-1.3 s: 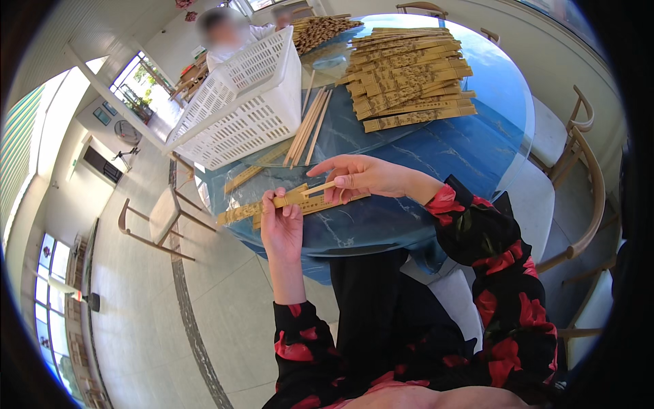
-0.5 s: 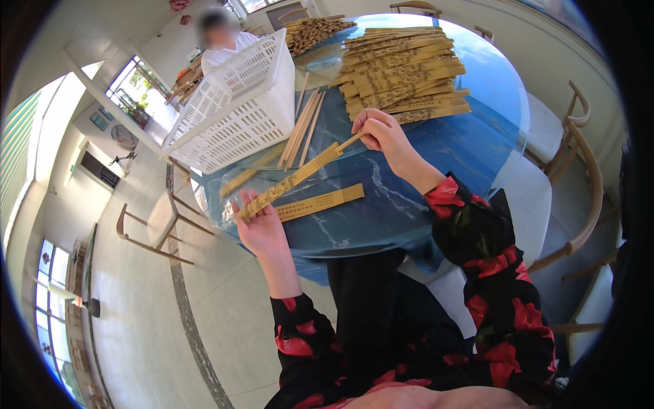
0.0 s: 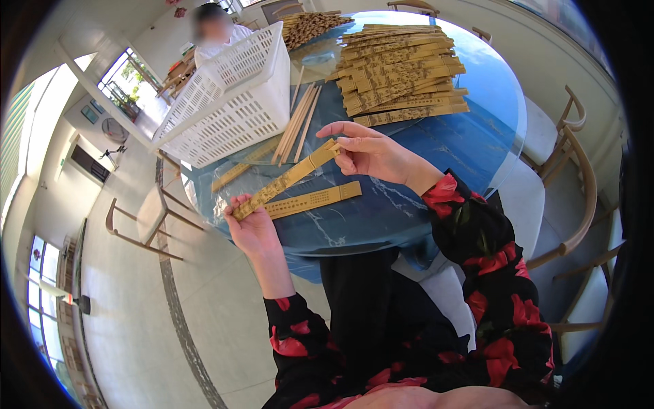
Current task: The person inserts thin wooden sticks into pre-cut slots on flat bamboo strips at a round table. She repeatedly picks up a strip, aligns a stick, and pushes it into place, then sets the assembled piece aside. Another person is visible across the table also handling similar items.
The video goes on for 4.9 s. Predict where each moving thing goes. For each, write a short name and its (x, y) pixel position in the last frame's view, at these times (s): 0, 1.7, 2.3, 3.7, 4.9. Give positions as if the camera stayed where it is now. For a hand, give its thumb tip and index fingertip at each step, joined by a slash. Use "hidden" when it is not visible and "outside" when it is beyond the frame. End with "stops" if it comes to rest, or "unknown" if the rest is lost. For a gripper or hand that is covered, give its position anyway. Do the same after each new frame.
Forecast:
printed tan paper chopstick sleeve: (287, 180) (441, 89) (430, 122) hidden hidden
left hand: (221, 214)/(229, 210) (273, 181)/(283, 167) (307, 190)/(306, 182) (297, 173)/(297, 170) (323, 194)/(319, 179)
right hand: (341, 141)/(320, 143) (424, 81)/(420, 89) (384, 98)/(379, 96) (363, 84)/(356, 64) (376, 93)/(370, 90)

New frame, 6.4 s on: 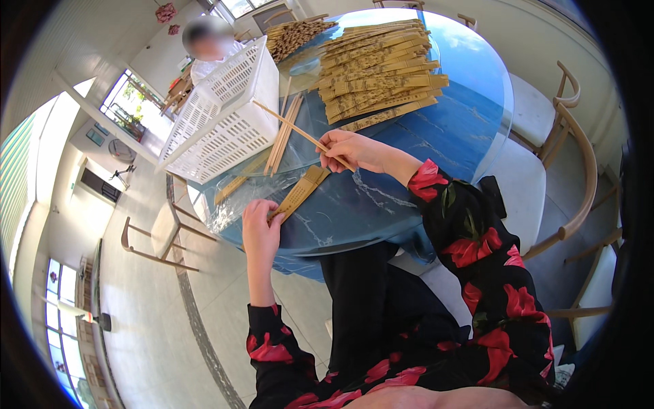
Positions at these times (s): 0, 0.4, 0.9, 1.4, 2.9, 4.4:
printed tan paper chopstick sleeve: (295, 196) (254, 209) (276, 204) (276, 202) (269, 212) (280, 214)
thin wooden chopstick: (304, 135) (293, 140) (290, 132) (293, 139) (282, 170) (287, 178)
left hand: (278, 216)/(273, 210) (258, 209)/(254, 206) (271, 203)/(266, 201) (275, 202)/(271, 198) (300, 199)/(295, 190) (318, 198)/(310, 184)
right hand: (323, 149)/(319, 152) (322, 161)/(336, 169) (315, 156)/(325, 171) (324, 164)/(328, 161) (319, 188)/(321, 194) (318, 190)/(318, 190)

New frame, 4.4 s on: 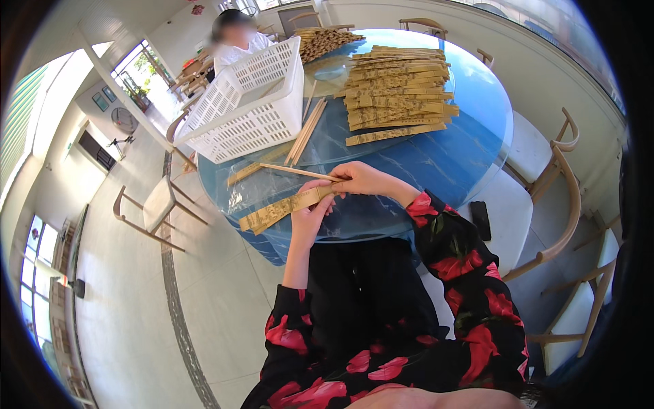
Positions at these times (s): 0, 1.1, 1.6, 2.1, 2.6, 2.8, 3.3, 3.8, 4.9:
printed tan paper chopstick sleeve: (291, 204) (294, 210) (293, 210) (295, 212) (292, 213) (296, 215) (284, 200) (270, 205) (272, 196)
thin wooden chopstick: (305, 173) (323, 173) (373, 189) (372, 197) (360, 199) (358, 201) (347, 193) (318, 185) hidden
left hand: (331, 196)/(325, 182) (331, 197)/(330, 186) (325, 198)/(324, 188) (332, 201)/(329, 187) (328, 204)/(326, 188) (332, 207)/(332, 189) (319, 199)/(319, 185) (292, 199)/(290, 187) (321, 206)/(320, 184)
right hand: (332, 189)/(331, 189) (353, 184)/(354, 185) (406, 190)/(402, 185) (400, 196)/(395, 193) (386, 196)/(385, 201) (379, 198)/(377, 201) (341, 192)/(342, 192) (346, 175)/(341, 173) (333, 194)/(324, 191)

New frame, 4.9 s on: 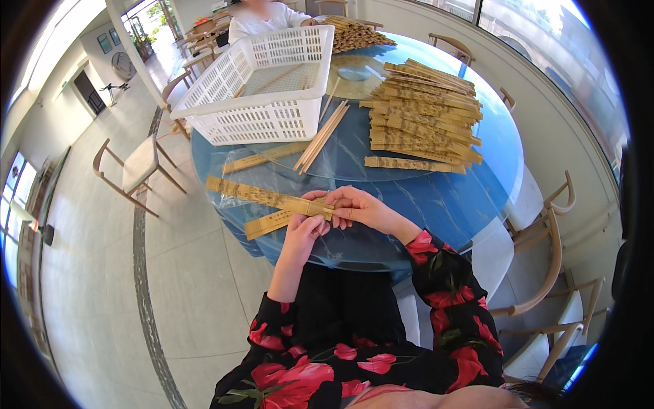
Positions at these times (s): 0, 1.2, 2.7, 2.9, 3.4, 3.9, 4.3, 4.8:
printed tan paper chopstick sleeve: (270, 197) (280, 202) (268, 210) stops
thin wooden chopstick: hidden hidden (376, 143) (371, 122) (383, 119) (374, 167) (373, 167) (355, 177)
left hand: (319, 218)/(322, 194) (301, 204)/(304, 198) (281, 204)/(284, 196) stops
right hand: (336, 210)/(327, 204) (342, 203)/(339, 211) (430, 133)/(428, 137) (424, 132)/(420, 134) (440, 133)/(431, 132) (428, 134)/(418, 142) (422, 137)/(414, 144) (380, 163)/(373, 169)

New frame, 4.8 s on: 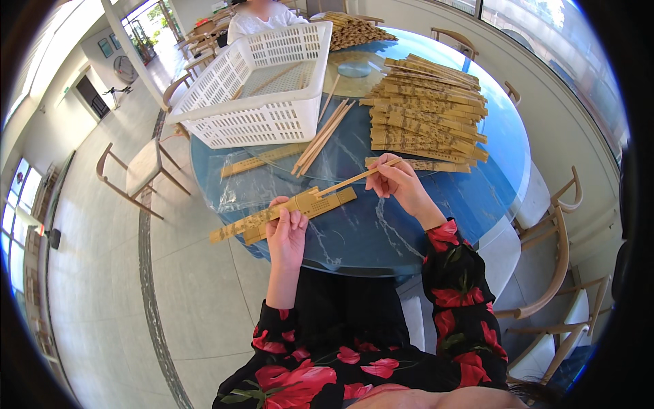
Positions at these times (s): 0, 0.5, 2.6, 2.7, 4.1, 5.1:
printed tan paper chopstick sleeve: (265, 216) (265, 212) (298, 200) (298, 200) (304, 193) (431, 89)
thin wooden chopstick: (356, 178) (330, 192) (348, 208) (348, 208) hidden hidden
left hand: (280, 208)/(283, 198) (278, 208)/(282, 199) (238, 188)/(240, 186) (238, 188)/(240, 186) (237, 186)/(235, 180) (289, 175)/(295, 172)
right hand: (381, 163)/(375, 169) (375, 173)/(355, 181) (366, 204)/(340, 193) (366, 206)/(339, 194) (355, 193)/(343, 186) (443, 79)/(434, 82)

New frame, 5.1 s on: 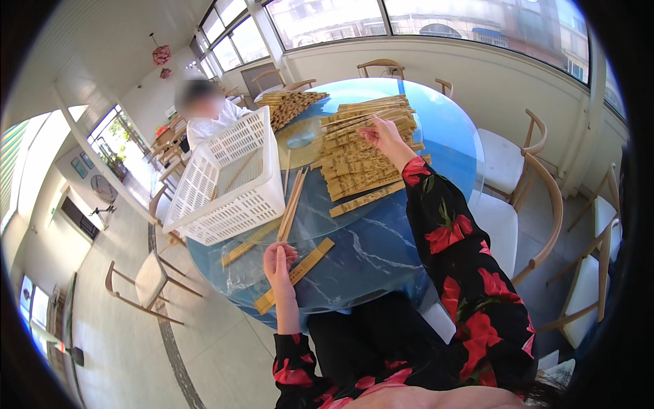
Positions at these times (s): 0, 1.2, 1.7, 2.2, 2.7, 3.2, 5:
left hand: (277, 248)/(282, 244) (275, 238)/(274, 240) (313, 267)/(308, 261) (301, 275)/(294, 267) (301, 276)/(294, 266) (277, 301)/(272, 293) (266, 315)/(264, 308)
right hand: (371, 113)/(366, 119) (325, 222)/(318, 219) (330, 199)/(326, 213) (332, 196)/(330, 212) unknown

